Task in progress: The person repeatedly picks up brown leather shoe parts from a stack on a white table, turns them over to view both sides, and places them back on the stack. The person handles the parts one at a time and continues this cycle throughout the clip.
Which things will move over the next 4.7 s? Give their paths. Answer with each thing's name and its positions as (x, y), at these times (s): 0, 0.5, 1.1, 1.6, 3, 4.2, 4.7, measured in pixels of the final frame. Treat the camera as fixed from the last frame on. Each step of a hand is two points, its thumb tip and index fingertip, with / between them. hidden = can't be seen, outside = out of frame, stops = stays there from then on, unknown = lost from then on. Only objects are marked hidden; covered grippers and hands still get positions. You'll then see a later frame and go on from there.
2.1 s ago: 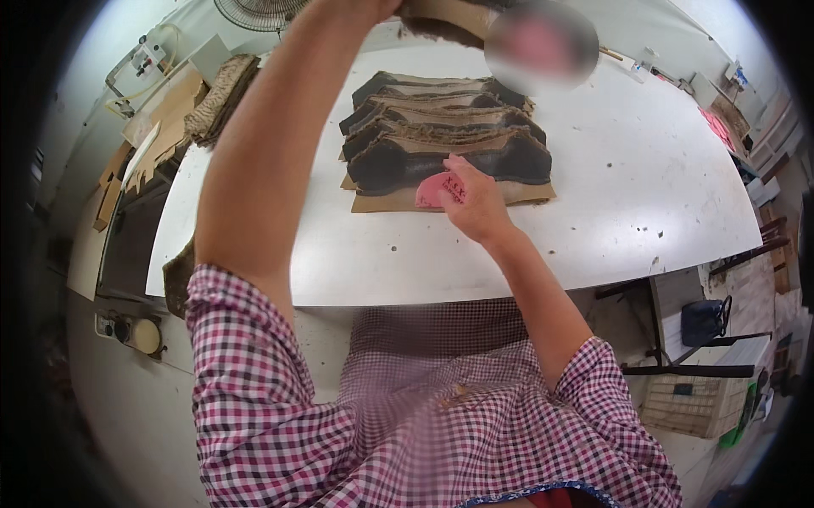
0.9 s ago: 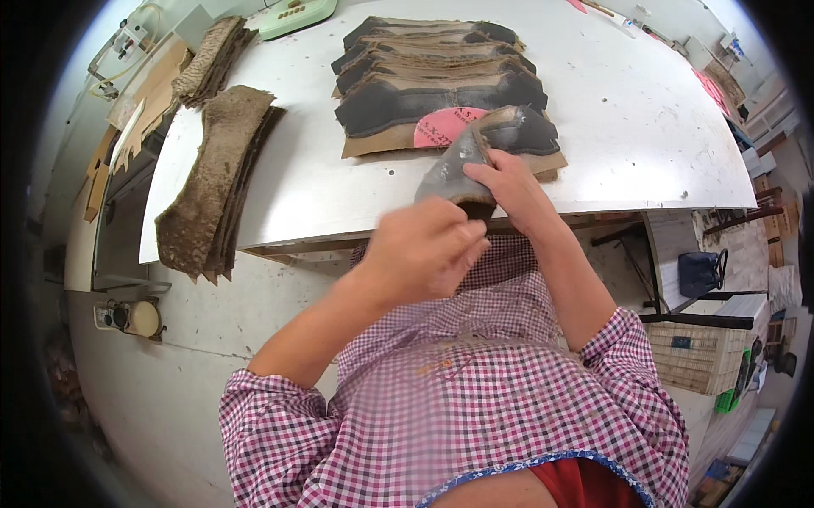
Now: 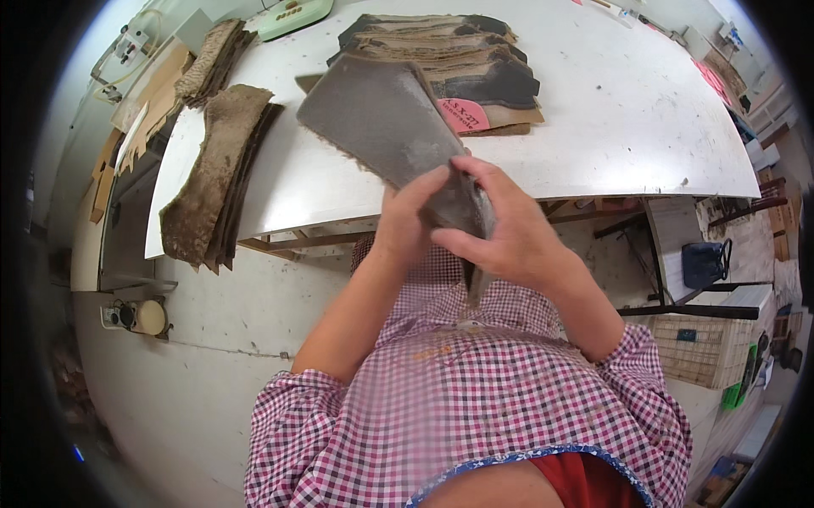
brown leather shoe upper with fur lining: (404, 150) (452, 197) (465, 199) (446, 177) (448, 210) (440, 201) (431, 198)
left hand: (435, 167)/(449, 147) (400, 191)/(431, 193) (434, 226)/(466, 202) (441, 217)/(471, 202) (377, 149)/(415, 132) (378, 181)/(414, 153) (373, 184)/(410, 153)
right hand: (460, 223)/(471, 162) (539, 184)/(523, 180) (495, 173)/(483, 168) (516, 195)/(521, 179) (511, 219)/(511, 212) (520, 176)/(530, 152) (494, 224)/(504, 208)

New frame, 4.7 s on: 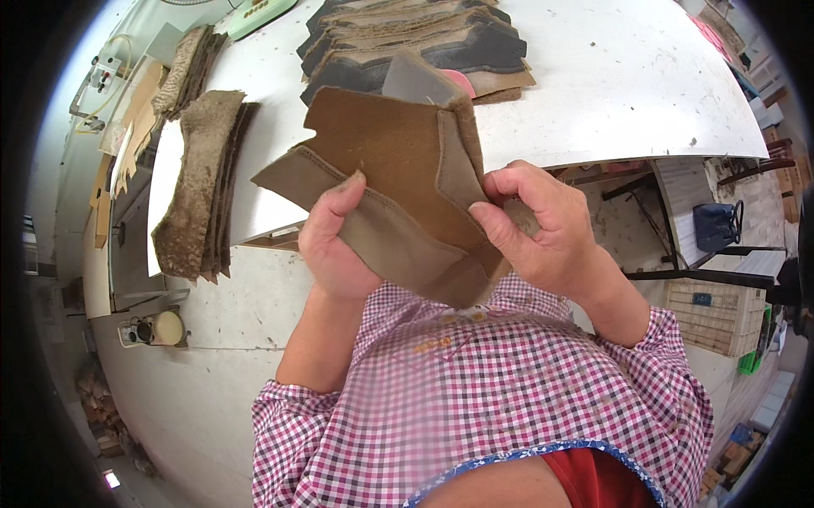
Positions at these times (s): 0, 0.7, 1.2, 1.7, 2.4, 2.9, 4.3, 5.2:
brown leather shoe upper with fur lining: (404, 190) (426, 194) (450, 200) (447, 217) (512, 161) (510, 158) (389, 162) (384, 153)
left hand: (338, 184)/(376, 143) (391, 184)/(418, 153) (398, 193)/(426, 177) (385, 162)/(394, 147) (484, 202)/(488, 170) (454, 208)/(488, 184) (403, 225)/(415, 171) (407, 234)/(420, 188)
right hand: (481, 211)/(490, 192) (481, 187)/(495, 179) (485, 185)/(495, 180) (489, 147)/(515, 162) (575, 72)/(559, 78) (585, 69)/(558, 68) (532, 150)/(532, 128) (500, 220)/(508, 205)

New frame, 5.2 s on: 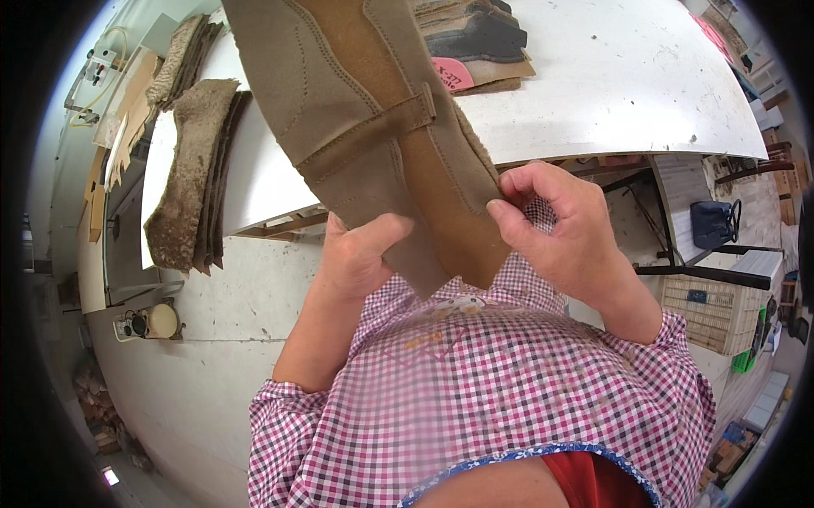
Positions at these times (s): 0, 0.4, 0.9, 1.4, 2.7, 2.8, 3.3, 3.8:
brown leather shoe upper with fur lining: (379, 140) (364, 139) (366, 136) (359, 131) (386, 121) (394, 127) (426, 123) (486, 152)
left hand: (402, 223)/(416, 176) (402, 186)/(400, 146) (395, 180)/(390, 140) (402, 176)/(395, 137) (448, 205)/(434, 166) (454, 210)/(440, 171) (485, 227)/(469, 189) (491, 240)/(490, 205)
right hand: (498, 209)/(507, 195) (495, 197)/(500, 179) (497, 190)/(495, 179) (501, 175)/(505, 148) (484, 164)/(487, 159) (486, 164)/(488, 161) (503, 120)/(495, 135) (548, 34)/(536, 56)

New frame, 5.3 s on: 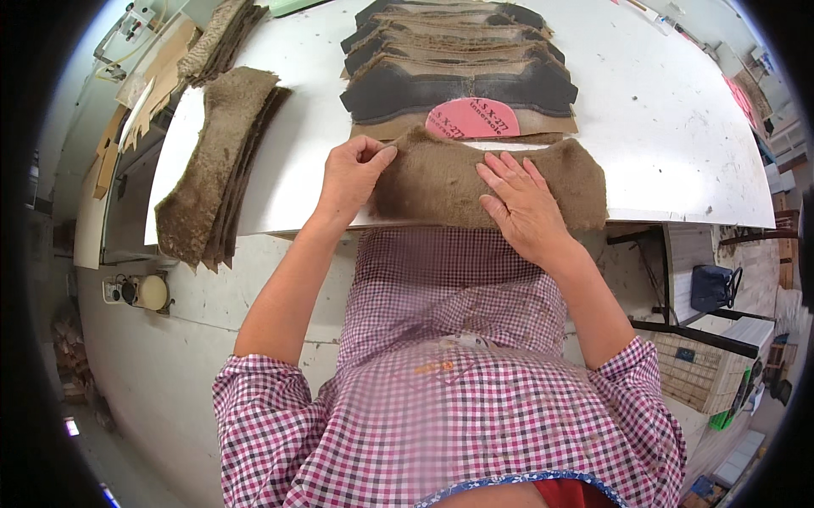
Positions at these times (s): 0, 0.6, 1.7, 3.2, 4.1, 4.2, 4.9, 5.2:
brown leather shoe upper with fur lining: (477, 185) (505, 186) (543, 203) (208, 159) stops
brown leather shoe upper with mottled fur lining: (458, 97) (458, 97) (458, 97) (463, 107) (451, 136) (456, 137) (485, 203) (477, 212)
left hand: (389, 149)/(384, 151) (451, 158)/(462, 130) (483, 174)/(482, 157) (446, 161)/(452, 156) (447, 130)/(487, 124) (458, 142)/(489, 132) (411, 228)/(457, 201) (436, 251)/(485, 214)
right hand: (486, 199)/(485, 167) (483, 208)/(486, 169) (598, 204)/(605, 191) (499, 89)/(483, 104) (468, 227)/(503, 166) (474, 224)/(500, 173) (571, 176)/(559, 171) (510, 185)/(497, 175)

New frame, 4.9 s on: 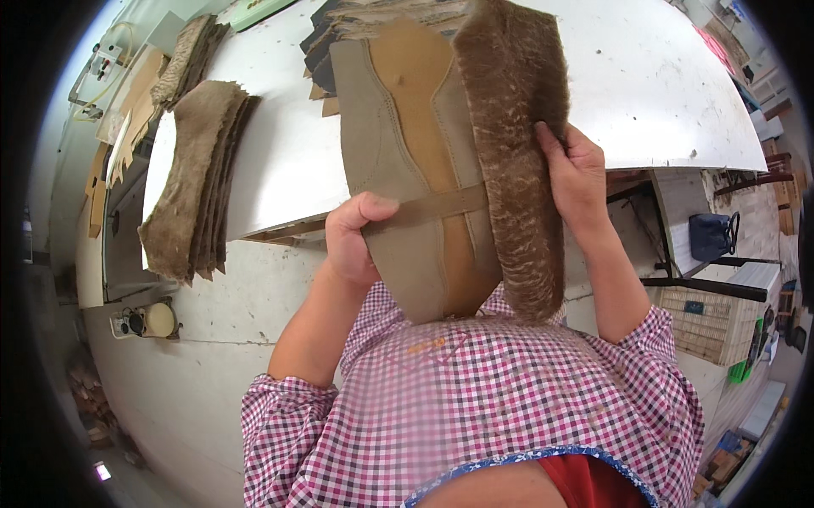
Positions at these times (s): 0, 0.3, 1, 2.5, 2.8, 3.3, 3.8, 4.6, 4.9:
brown leather shoe upper with mottled fur lining: (455, 171) (449, 181) (455, 151) (665, 138) stops
tan and brown leather shoe upper with fur lining: (323, 79) (323, 79) (323, 79) (448, 64) (457, 104) (478, 147) (453, 108) (467, 168) (457, 162)
left hand: (377, 202)/(421, 170) (403, 219)/(450, 177) (419, 146)/(456, 134) (432, 135)/(423, 117) (406, 93)/(407, 74) (396, 87)/(462, 65) (424, 132)/(452, 121) (419, 199)/(459, 163) (398, 187)/(446, 163)
right hand: (534, 128)/(523, 126) (475, 149)/(462, 141) (547, 159)/(564, 131) (432, 86)/(439, 99) (473, 90)/(463, 84) (531, 178)/(497, 152) (500, 156)/(502, 129) (480, 154)/(467, 153) (537, 125)/(542, 106)

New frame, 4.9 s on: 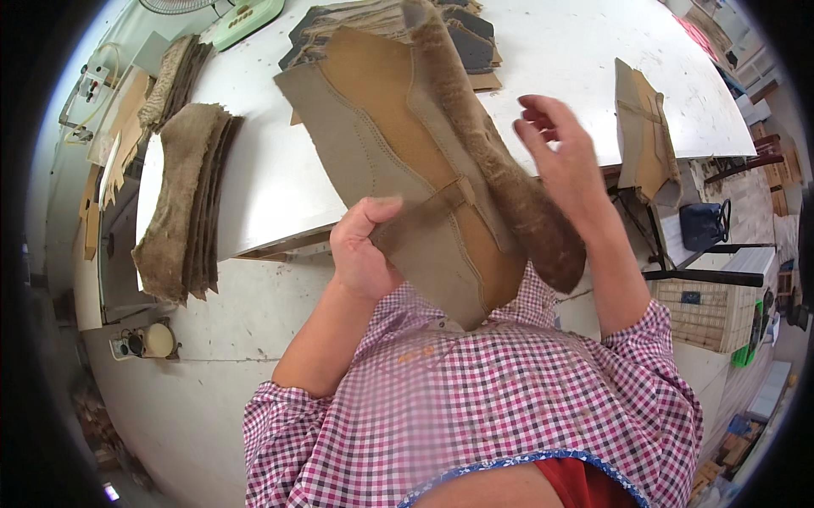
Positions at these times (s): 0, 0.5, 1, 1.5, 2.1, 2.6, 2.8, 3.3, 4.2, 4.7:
tan and brown leather shoe upper with fur lining: (426, 175) (401, 166) (399, 172) (401, 173) (415, 180) (436, 209) (422, 209) (390, 192) (399, 188) (415, 196)
left hand: (375, 201)/(422, 174) (381, 220)/(427, 192) (404, 228)/(439, 193) (337, 212)/(371, 157) (346, 176)/(393, 151) (357, 208)/(400, 178) (351, 187)/(389, 163) (317, 177)/(355, 140) (351, 181)/(386, 160) (376, 189)/(404, 164)
right hand: (512, 130)/(518, 110) (481, 189)/(486, 171) (489, 191)/(491, 182) (508, 183)/(509, 178) (513, 118)/(469, 107) (453, 138)/(440, 144) (459, 135)/(455, 129) (459, 208)/(472, 171) (460, 200)/(477, 183) (466, 200)/(483, 194)

